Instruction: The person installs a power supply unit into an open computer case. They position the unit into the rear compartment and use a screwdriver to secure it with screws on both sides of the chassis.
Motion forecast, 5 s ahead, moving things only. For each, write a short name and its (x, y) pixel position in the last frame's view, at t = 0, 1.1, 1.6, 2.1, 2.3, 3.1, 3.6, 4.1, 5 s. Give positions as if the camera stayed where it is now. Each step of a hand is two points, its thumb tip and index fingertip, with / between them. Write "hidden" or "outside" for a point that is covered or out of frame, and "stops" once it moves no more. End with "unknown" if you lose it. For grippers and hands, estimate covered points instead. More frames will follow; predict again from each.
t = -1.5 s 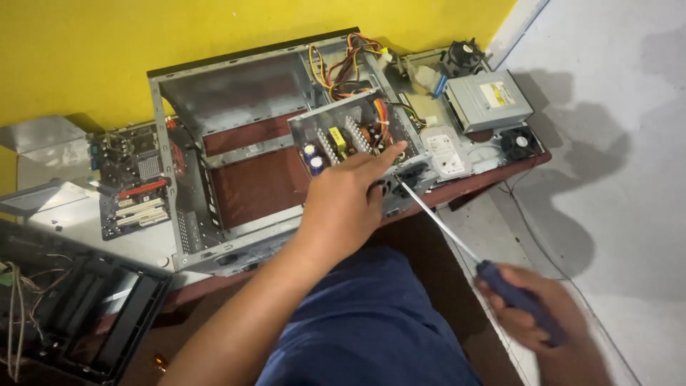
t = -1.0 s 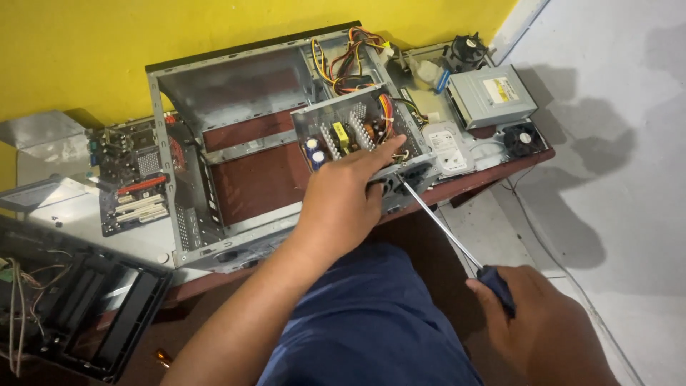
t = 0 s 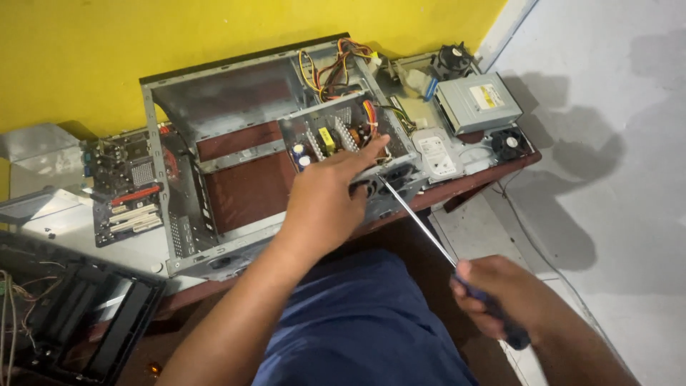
blue-handled screwdriver: (457, 266) (464, 250) (454, 258) (456, 269) (446, 273) (451, 256) (467, 250) (459, 252) (452, 255)
left hand: (355, 189)/(386, 136) (353, 189)/(379, 134) (350, 189)/(381, 136) (380, 185)/(388, 185) (359, 178)/(385, 179) (381, 191)/(376, 130) (380, 193)/(373, 131) (383, 194)/(374, 133) (379, 191)/(379, 144)
right hand: (456, 262)/(463, 296) (460, 254)/(470, 266) (444, 244)/(445, 260) (436, 259)/(429, 248) (436, 292)/(424, 251) (475, 281)/(458, 273) (480, 270)/(486, 251) (486, 270)/(479, 268) (471, 278)/(471, 274)

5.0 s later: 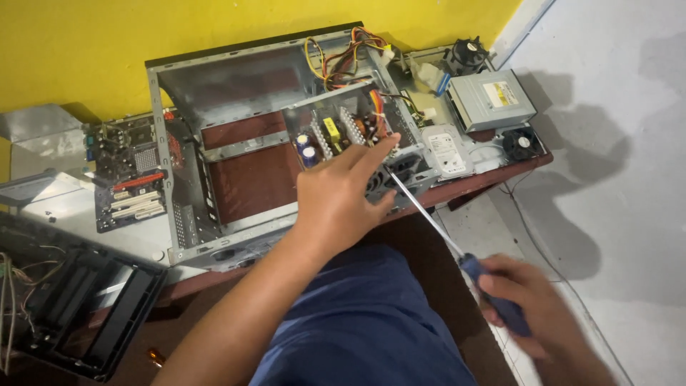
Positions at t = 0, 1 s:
right hand: (480, 280)/(480, 277) (469, 286)/(453, 266)

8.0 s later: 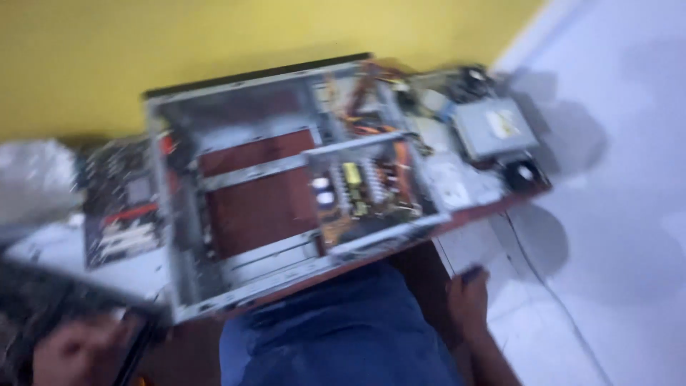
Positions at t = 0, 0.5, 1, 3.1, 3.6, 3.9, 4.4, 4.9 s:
blue-handled screwdriver: (467, 276) (438, 191) (439, 204) stops
grey metal power supply cover: (34, 182) (34, 182) (34, 182) (22, 187) (17, 189) outside (14, 221) (315, 201)
right hand: (458, 272)/(466, 273) (433, 208)/(444, 197) (467, 197)/(468, 193) unknown

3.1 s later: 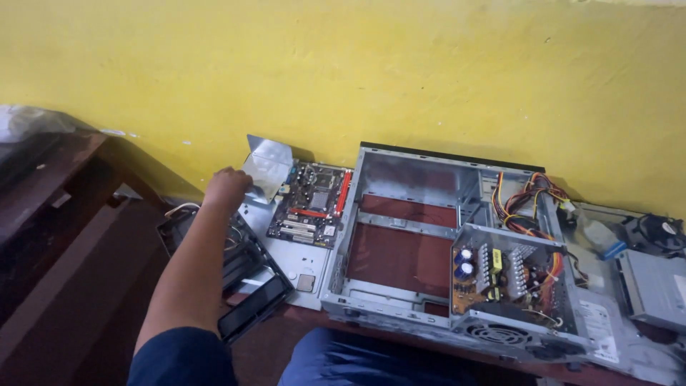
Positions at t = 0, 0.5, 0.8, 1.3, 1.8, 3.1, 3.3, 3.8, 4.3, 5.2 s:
grey metal power supply cover: (265, 169) (262, 170) (242, 144) (278, 187) (462, 269) (547, 255) (544, 269) (531, 277) (525, 273) (511, 290)
left hand: (249, 186)/(253, 187) (245, 181)/(250, 183) (232, 168)/(235, 156) (236, 184)/(226, 169) (407, 238)/(435, 239) (534, 251)/(461, 209) (540, 272)/(462, 222) (527, 274)/(463, 242) (499, 256)/(454, 240) (471, 251)/(461, 234)

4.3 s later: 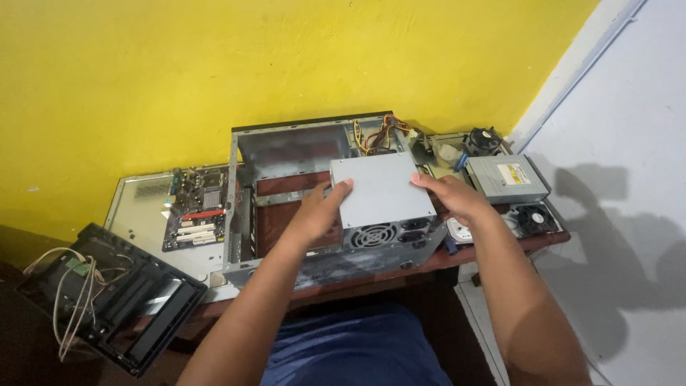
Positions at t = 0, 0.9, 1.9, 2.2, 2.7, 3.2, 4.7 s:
blue-handled screwdriver: (449, 241) (449, 241) (449, 241) (449, 241) (449, 241) (449, 241) (598, 269)
grey metal power supply cover: (382, 190) (377, 209) (391, 222) (385, 200) stops
left hand: (350, 178)/(327, 185) (337, 186)/(331, 179) (349, 193)/(340, 183) (321, 173)/(315, 159) (387, 322)/(400, 311) (385, 332)/(380, 334) (299, 267)/(308, 270)
right hand: (409, 167)/(423, 193) (414, 187)/(438, 208) (433, 215)/(432, 228) (479, 198)/(457, 199) (455, 298)/(405, 298) (435, 304)/(371, 303) (626, 258)/(608, 232)

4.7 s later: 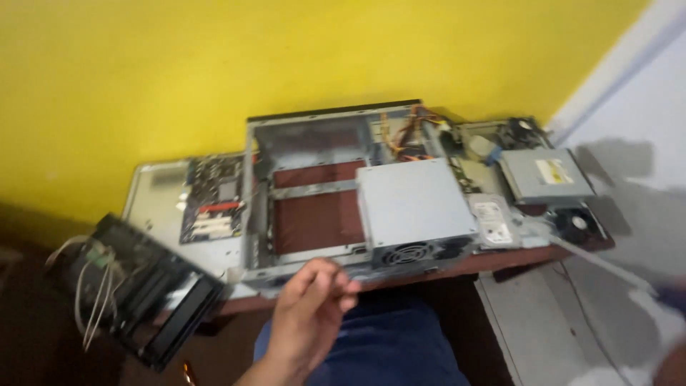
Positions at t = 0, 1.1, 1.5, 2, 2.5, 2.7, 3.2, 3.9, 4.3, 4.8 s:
blue-handled screwdriver: (650, 288) (519, 323) (513, 341) (501, 347) (544, 285) (537, 234) (488, 191) (426, 182) (415, 179) (417, 179)
small screw: hidden (345, 279) (348, 279) (363, 266) (386, 245) (396, 243) (381, 242) (356, 248) stops
left hand: (325, 275)/(333, 277) (335, 282)/(347, 274) (340, 279)/(349, 275) (347, 266)/(367, 263) (349, 253)/(356, 245) (386, 281)/(377, 224) (380, 268)/(376, 217) stops
right hand: (685, 280)/(667, 249) (660, 377)/(644, 344) (545, 328)/(525, 326) outside/(647, 385) outside/(608, 279) outside/(671, 196) (593, 159)/(566, 125) (494, 148)/(482, 105) (475, 138)/(469, 102) (477, 138)/(471, 100)

